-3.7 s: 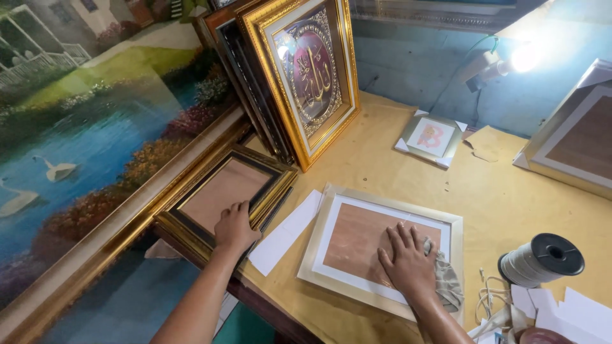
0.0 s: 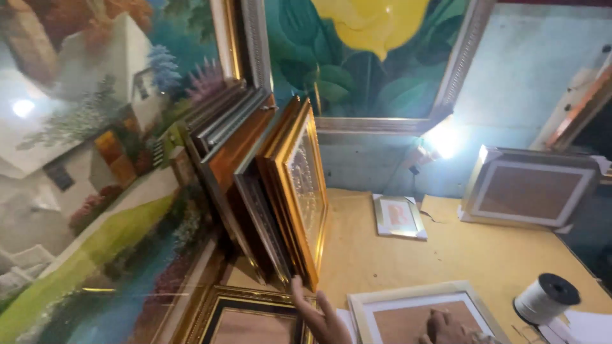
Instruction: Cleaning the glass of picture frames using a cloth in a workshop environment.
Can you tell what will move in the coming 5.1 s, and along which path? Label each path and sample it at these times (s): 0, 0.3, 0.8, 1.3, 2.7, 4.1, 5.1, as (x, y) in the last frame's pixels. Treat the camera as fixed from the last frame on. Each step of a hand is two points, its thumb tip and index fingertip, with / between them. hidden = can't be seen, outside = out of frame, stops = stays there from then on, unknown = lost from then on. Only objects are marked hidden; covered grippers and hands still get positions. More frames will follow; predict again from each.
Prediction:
pale gold picture frame with white mat: (426, 330) (426, 330) outside outside outside outside (425, 342)
grey cleaning cloth: hidden outside (498, 333) (495, 334) outside (469, 308) (476, 315)
left hand: (316, 294)/(293, 282) outside/(410, 305) outside/(375, 336) (414, 343)/(378, 336) (401, 333)/(411, 324) outside (391, 338)/(400, 335)

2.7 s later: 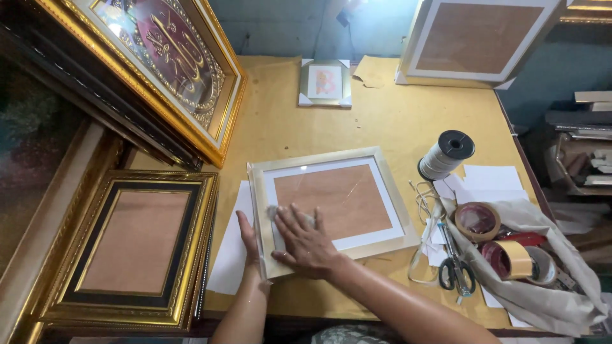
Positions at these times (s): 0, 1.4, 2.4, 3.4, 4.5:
grey cleaning cloth: (278, 226) (357, 172) (356, 178) (358, 184) (367, 173)
left hand: (252, 200)/(280, 191) (264, 211)/(271, 211) (255, 204)/(274, 201) (265, 203)/(279, 204) (268, 206)/(278, 205)
right hand: (275, 247)/(279, 213) (344, 169)/(355, 162) (341, 186)/(356, 169) (348, 190)/(359, 169) (351, 180)/(365, 160)

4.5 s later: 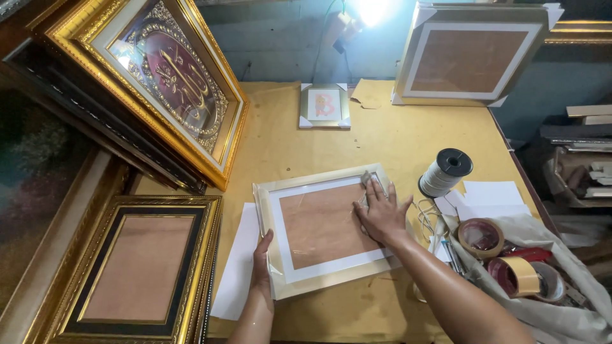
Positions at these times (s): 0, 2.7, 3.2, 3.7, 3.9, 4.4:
pale gold picture frame with white mat: (330, 226) hidden (387, 169) (335, 223) stops
grey cleaning cloth: (368, 194) hidden hidden (386, 237) (382, 238) (375, 237)
right hand: (353, 201)/(366, 181) (471, 27)/outside (449, 35)/(455, 6) (357, 196)/(361, 171) (357, 213)/(361, 188) (357, 212)/(360, 188)

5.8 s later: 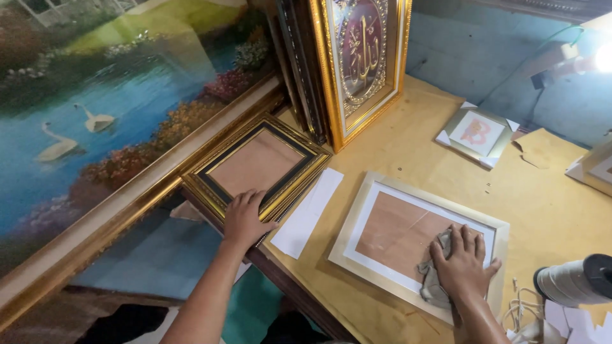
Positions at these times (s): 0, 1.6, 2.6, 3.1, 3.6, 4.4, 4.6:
pale gold picture frame with white mat: (416, 246) (416, 246) (416, 246) (416, 246) (416, 246) (416, 246) (403, 235)
grey cleaning cloth: (437, 272) (441, 263) hidden hidden (431, 233) (428, 262) (432, 264)
left hand: (278, 224)/(263, 191) (272, 223)/(271, 192) (314, 88)/(313, 84) (314, 92)/(311, 90) (319, 129)/(309, 113) (359, 207)/(359, 187) (358, 205)/(358, 185)

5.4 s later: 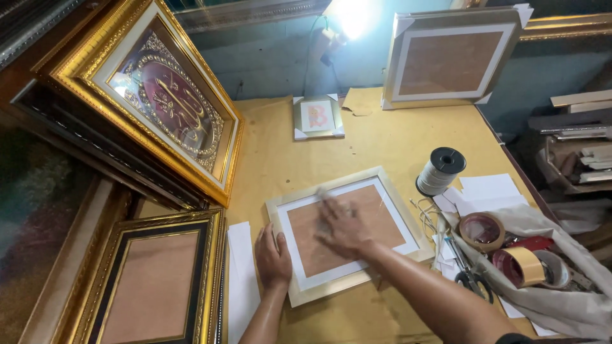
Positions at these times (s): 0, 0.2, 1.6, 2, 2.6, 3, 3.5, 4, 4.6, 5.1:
pale gold picture frame with white mat: (344, 229) (339, 231) (342, 229) (342, 230) (341, 229) (335, 231) (340, 230) (334, 230) (330, 238) (327, 240)
grey cleaning cloth: (327, 212) (363, 193) (346, 200) (312, 221) (309, 239) (368, 203) (299, 239) (352, 209) (326, 220) (278, 236)
left hand: (277, 234)/(270, 223) (275, 234)/(269, 223) (270, 234)/(268, 222) (271, 235)/(269, 223) (270, 233)/(269, 224) (276, 239)/(265, 230) (282, 250)/(269, 238) (285, 242)/(270, 233) (246, 245)/(269, 235) (240, 238)/(267, 227)
right hand: (316, 230)/(321, 202) (344, 204)/(359, 180) (328, 213)/(340, 193) (307, 245)/(304, 223) (308, 268)/(299, 239) (350, 215)/(364, 194) (295, 264)/(295, 235) (343, 224)/(349, 205) (321, 239)/(326, 213) (272, 264)/(277, 235)

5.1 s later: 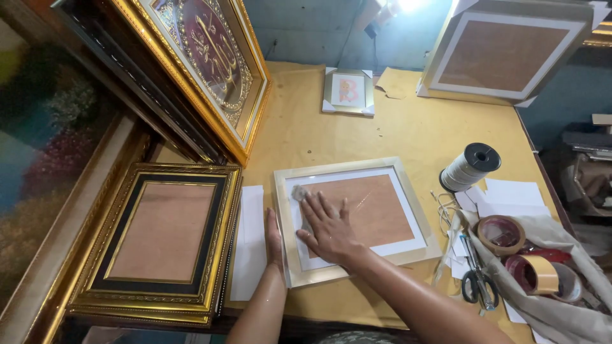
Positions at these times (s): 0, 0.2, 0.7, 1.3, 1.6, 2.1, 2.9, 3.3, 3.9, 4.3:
pale gold picture frame with white mat: (354, 216) (355, 216) (356, 214) (354, 212) (356, 213) (356, 215) (357, 215) (374, 212) (357, 207) (365, 198)
grey cleaning cloth: (303, 204) (344, 190) (306, 208) (357, 182) (308, 196) (355, 188) (366, 190) (311, 147) (436, 143) (437, 168)
left hand: (270, 198)/(294, 192) (278, 207)/(292, 203) (294, 208)/(308, 204) (287, 209)/(299, 208) (286, 201)/(305, 197) (288, 208)/(301, 204) (300, 213)/(300, 207) (312, 220)/(306, 189) (293, 225)/(287, 207) (302, 235)/(301, 222)
right hand: (295, 230)/(301, 202) (337, 210)/(345, 184) (299, 235)/(304, 205) (341, 195)/(356, 176) (302, 220)/(306, 193) (341, 201)/(355, 182) (351, 206)/(365, 188) (304, 174)/(310, 140) (443, 122)/(429, 138) (482, 128)/(451, 158)

